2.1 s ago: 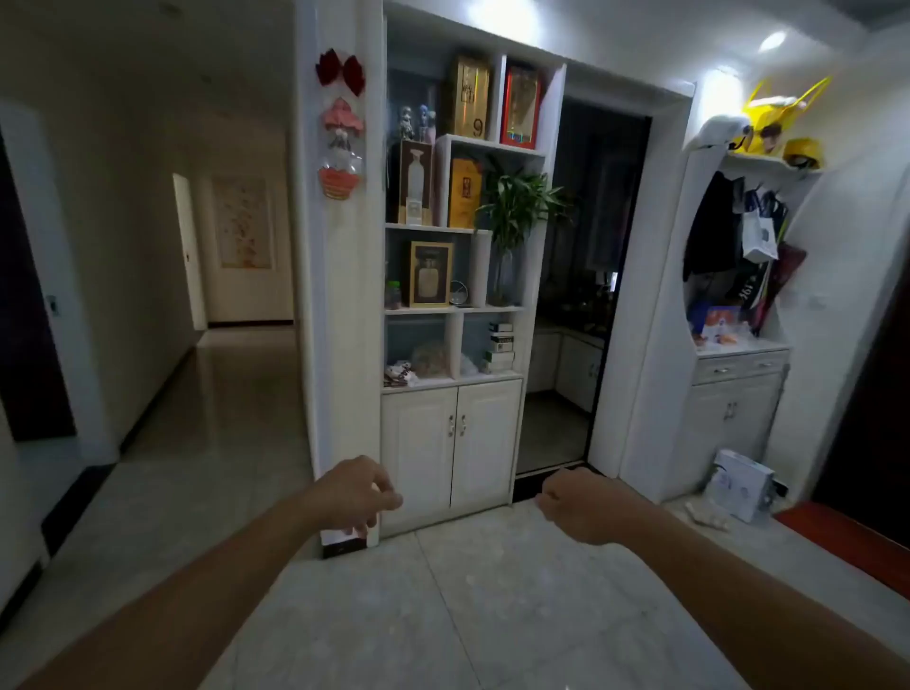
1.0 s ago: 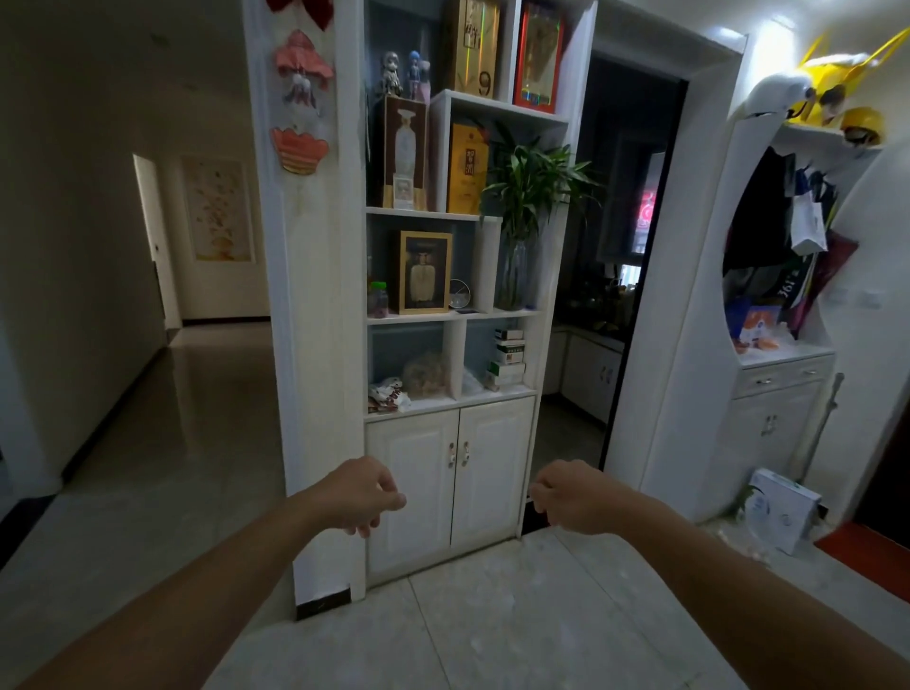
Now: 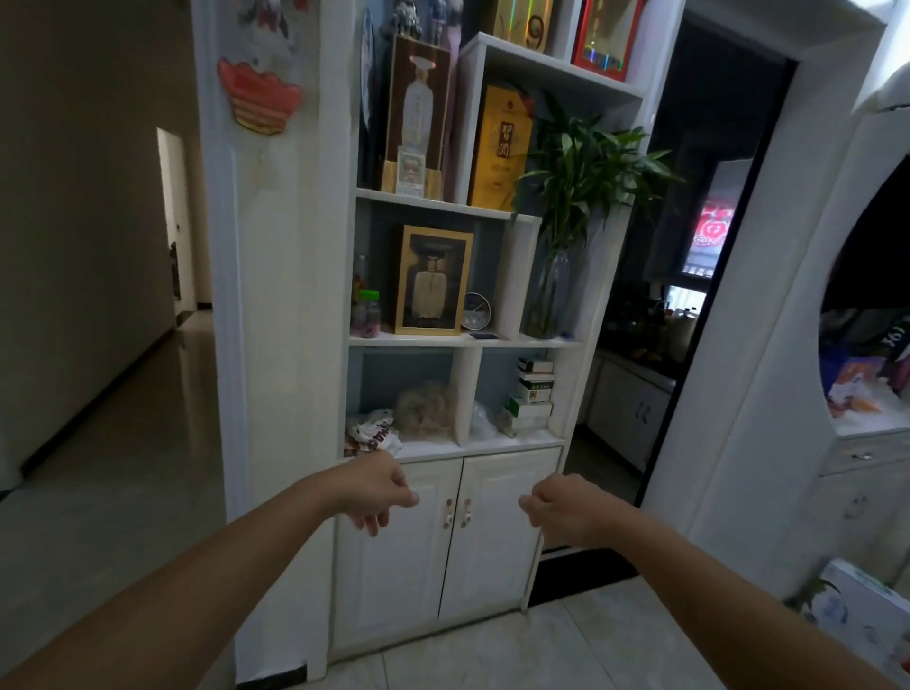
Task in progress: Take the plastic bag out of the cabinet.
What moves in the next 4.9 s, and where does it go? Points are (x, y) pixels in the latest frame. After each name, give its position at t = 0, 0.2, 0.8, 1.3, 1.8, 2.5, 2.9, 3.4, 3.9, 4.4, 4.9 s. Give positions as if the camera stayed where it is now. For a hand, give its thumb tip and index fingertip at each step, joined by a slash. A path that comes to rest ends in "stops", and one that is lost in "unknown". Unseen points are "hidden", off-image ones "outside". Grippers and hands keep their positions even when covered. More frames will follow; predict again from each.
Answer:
clear plastic bag: (424, 410) (424, 410) (424, 410) (424, 410) (424, 410) (425, 408) (423, 408) (433, 409) (477, 436) (522, 491) (600, 539)
left hand: (416, 494)/(405, 499) (410, 453)/(402, 460) (433, 404)/(426, 414) (434, 400)/(428, 407) (420, 400)/(418, 408) (425, 411)/(424, 416) (418, 403)/(416, 411) (436, 399)/(429, 399) (472, 411)/(475, 407) (540, 459)/(555, 441) (571, 528)/(553, 524)
right hand: (518, 491)/(536, 521) (496, 447)/(512, 474) (493, 391)/(508, 409) (482, 382)/(492, 397) (452, 395)/(454, 396) (436, 405)/(438, 407) (437, 389)/(435, 395) (452, 386)/(449, 387) (499, 409)/(500, 419) (545, 454)/(542, 456) (635, 488)/(626, 484)

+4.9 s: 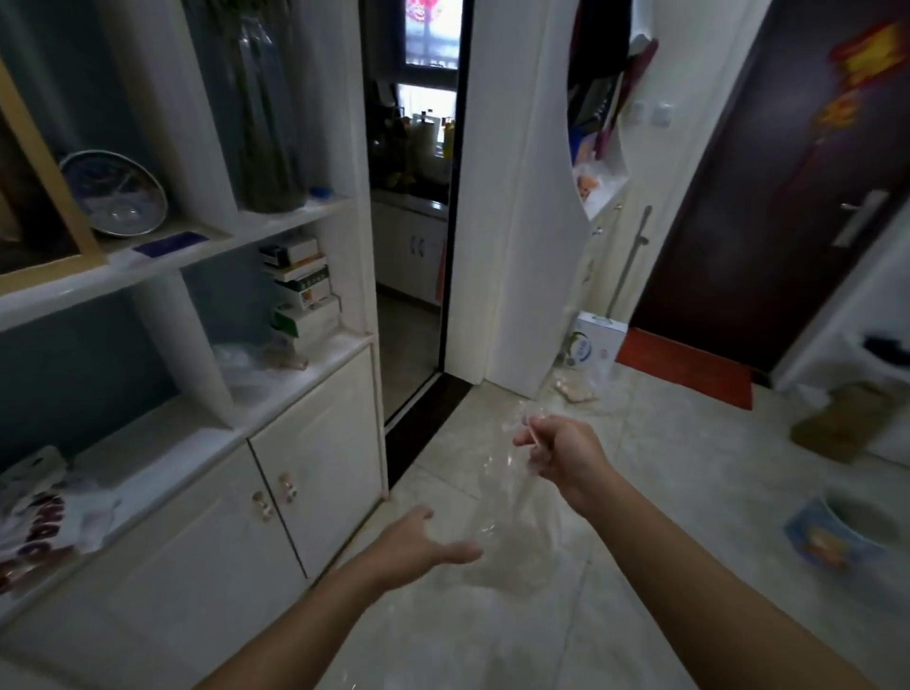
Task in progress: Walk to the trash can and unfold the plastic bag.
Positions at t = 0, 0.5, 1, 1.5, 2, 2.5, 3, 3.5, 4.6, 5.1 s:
clear plastic bag: (515, 519) (623, 608) outside (842, 672) (831, 515) (863, 479) (861, 447) (779, 394) (796, 396) (756, 448)
left hand: (485, 547)/(433, 509) (546, 534)/(535, 553) (681, 549)/(694, 549) (771, 545)/(776, 540) (783, 420)/(792, 442) (791, 432)/(792, 444) (847, 408)/(860, 424) (801, 345)/(809, 365) (769, 373)/(788, 386) (718, 425)/(719, 428)
right hand: (532, 425)/(520, 426) (733, 513)/(730, 535) (878, 673)/outside outside outside/(905, 491) outside (867, 446)/(871, 439) (754, 444)/(752, 428) (810, 466)/(832, 471) (813, 471)/(803, 475)

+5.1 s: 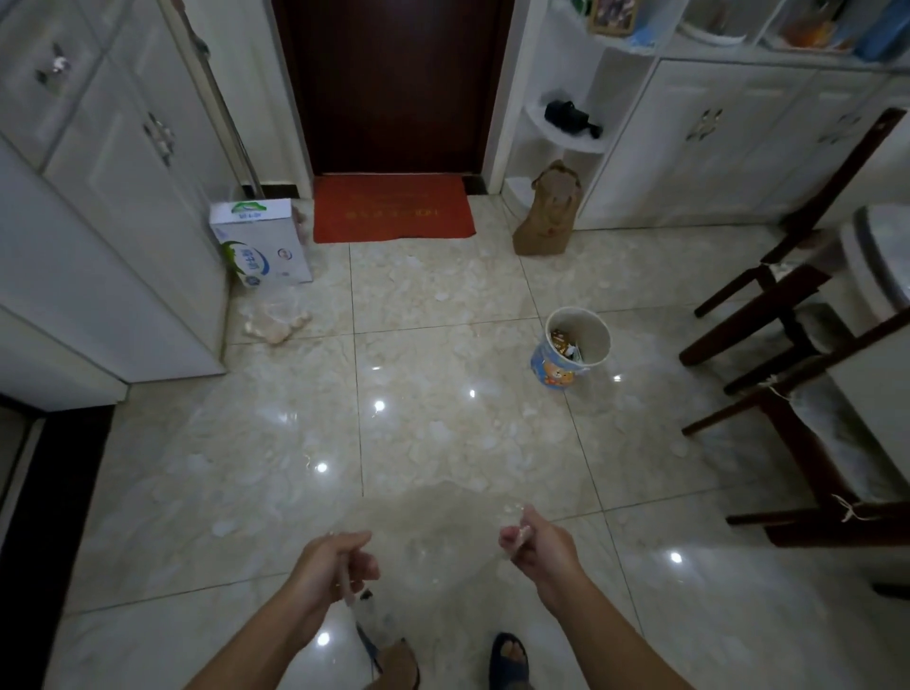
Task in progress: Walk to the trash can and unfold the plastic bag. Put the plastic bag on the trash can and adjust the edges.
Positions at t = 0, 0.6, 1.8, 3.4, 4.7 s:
clear plastic bag: (434, 558) (495, 563) (461, 523) (439, 533) (450, 543)
left hand: (369, 538)/(368, 555) (433, 514)/(452, 547) (417, 491)/(432, 517) (424, 502)/(429, 523) (425, 586)/(423, 593)
right hand: (521, 511)/(511, 528) (552, 498)/(565, 496) (509, 497)/(527, 475) (433, 559)/(432, 531) (488, 554)/(489, 557)

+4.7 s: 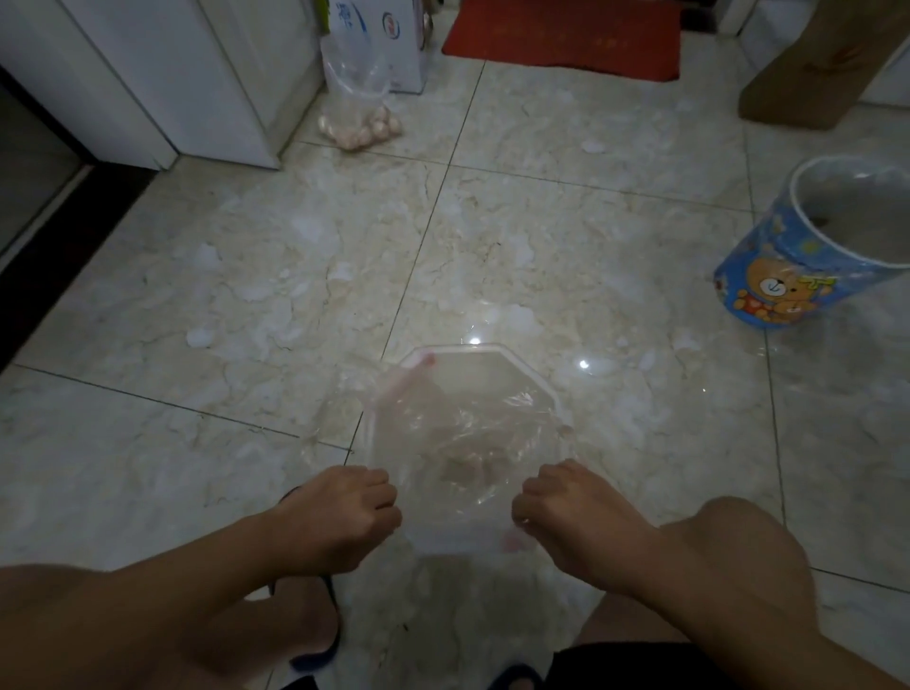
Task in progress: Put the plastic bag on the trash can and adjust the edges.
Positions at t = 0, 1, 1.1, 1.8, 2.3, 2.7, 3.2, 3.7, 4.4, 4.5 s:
clear plastic bag: (458, 462) (477, 475) (479, 473) (474, 464) (473, 448) stops
left hand: (376, 522)/(362, 532) (343, 508)/(366, 508) (355, 486)/(369, 492) (394, 375)/(392, 364) (396, 360)/(398, 368) (397, 374)/(408, 380) (367, 405)/(386, 399) (431, 358)/(438, 334) (430, 345)/(433, 346) (426, 340)/(429, 344)
right hand: (534, 522)/(532, 531) (589, 487)/(573, 494) (587, 477)/(584, 485) (544, 398)/(540, 389) (544, 351)/(541, 364) (546, 377)/(535, 383) (534, 364)/(521, 378) (528, 362)/(523, 365) (519, 331)/(514, 331) (511, 332)/(507, 331)

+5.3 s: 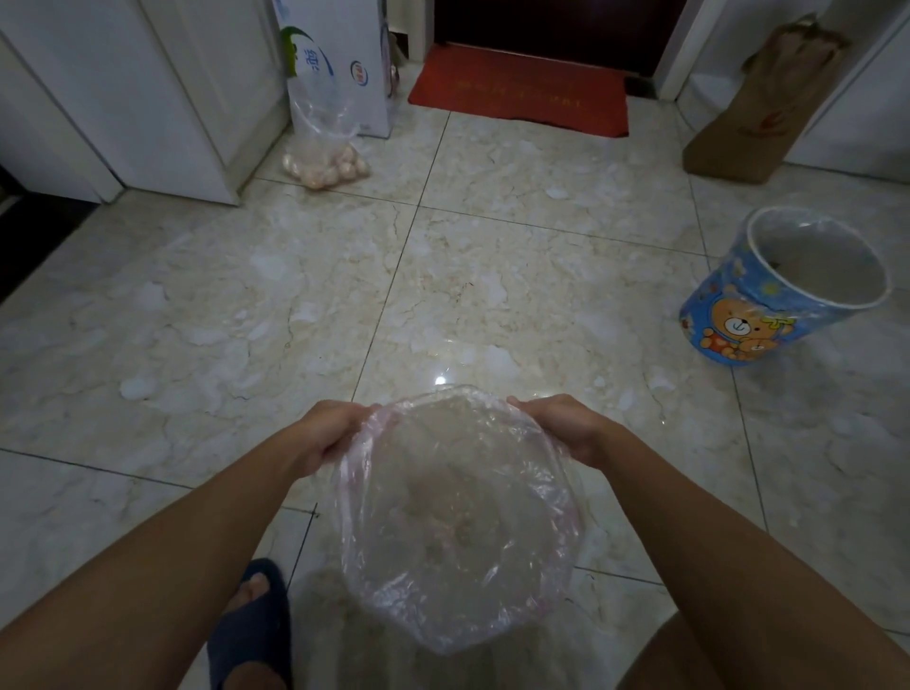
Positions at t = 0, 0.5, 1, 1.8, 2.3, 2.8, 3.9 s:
clear plastic bag: (458, 515) (456, 515) (451, 502) (462, 523) (457, 487) (451, 449) (447, 451)
translucent octagonal trash can: (458, 515) (458, 515) (458, 515) (458, 515) (458, 488) (452, 449) (447, 451)
left hand: (377, 418)/(380, 430) (342, 353)/(352, 346) (481, 568)/(480, 495) (458, 480)/(457, 465) (382, 404)/(384, 391) (374, 394)/(333, 359) (400, 401)/(403, 390)
right hand: (506, 404)/(506, 427) (539, 425)/(530, 433) (546, 454)/(538, 461) (515, 434)/(548, 413) (555, 432)/(560, 421) (560, 419)/(546, 425) (495, 414)/(492, 398)

